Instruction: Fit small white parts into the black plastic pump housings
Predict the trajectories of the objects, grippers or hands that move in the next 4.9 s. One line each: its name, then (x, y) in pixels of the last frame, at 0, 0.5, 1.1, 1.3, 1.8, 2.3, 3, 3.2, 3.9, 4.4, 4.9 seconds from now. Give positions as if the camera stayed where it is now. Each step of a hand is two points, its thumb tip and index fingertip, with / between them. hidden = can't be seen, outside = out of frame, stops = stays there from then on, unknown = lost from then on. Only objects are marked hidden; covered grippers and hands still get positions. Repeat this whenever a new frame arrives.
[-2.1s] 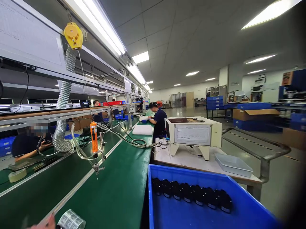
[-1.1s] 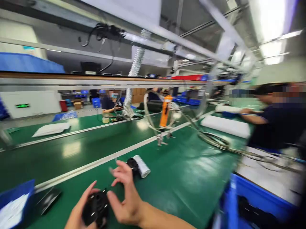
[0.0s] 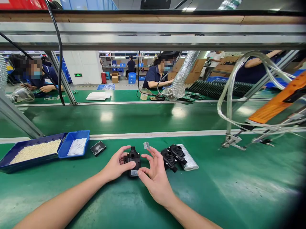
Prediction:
black plastic pump housing: (133, 162) (133, 163) (133, 163) (135, 164) (147, 212) (151, 215) stops
black plastic pump housing: (168, 158) (168, 158) (168, 158) (168, 158) (165, 162) (143, 168) (136, 160) (136, 160) (135, 161) (146, 168) (174, 190)
small silver label sticker: (146, 146) (146, 145) (141, 152) (141, 147) (149, 144) (158, 140) (139, 168) (137, 169) (137, 168) hidden hidden
small silver label sticker: (148, 145) (148, 145) (158, 140) (161, 138) (170, 134) (162, 140) (146, 145) (145, 145) (138, 151) (148, 143) (149, 156)
left hand: (135, 165)/(131, 148) (135, 164)/(132, 148) (134, 162)/(132, 148) (136, 165)/(133, 149) (135, 227)/(147, 180) (143, 179)/(139, 152) (134, 164)/(132, 144) (134, 164)/(132, 144) (135, 163)/(131, 144) (137, 174)/(139, 151) (137, 175)/(141, 154)
right hand: (139, 170)/(150, 150) (140, 168)/(150, 150) (143, 170)/(143, 155) (135, 171)/(142, 149) (160, 160)/(170, 141) (165, 161)/(163, 145) (142, 163)/(147, 148) (141, 164)/(146, 148) (142, 167)/(142, 151) (142, 177)/(149, 144) (179, 199)/(150, 158)

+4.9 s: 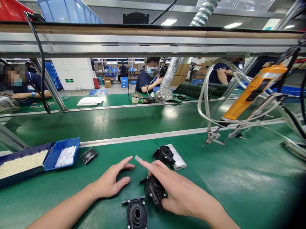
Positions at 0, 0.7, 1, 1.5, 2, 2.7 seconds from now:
black plastic pump housing: (155, 189) (145, 218) stops
black plastic pump housing: (164, 155) (151, 161) (128, 172) (125, 163) stops
small silver label sticker: (138, 159) (165, 136) (154, 138) (142, 155) (129, 174) (127, 174)
left hand: (128, 180)/(132, 158) (130, 180)/(129, 155) (130, 184)/(127, 153) (128, 170)/(123, 150) (127, 166)/(124, 150) (127, 166)/(125, 150)
right hand: (168, 198)/(139, 161) (154, 157)/(164, 138) (147, 161)/(152, 143) (142, 165)/(139, 165) (133, 169)/(133, 175) (131, 169)/(131, 174)

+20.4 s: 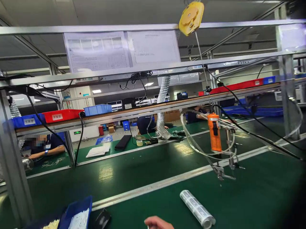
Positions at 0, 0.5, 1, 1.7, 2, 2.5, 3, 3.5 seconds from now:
thin white shaft pin: hidden (151, 225) outside outside outside outside outside (156, 227)
small cream bushing: hidden hidden hidden outside outside outside outside (153, 223)

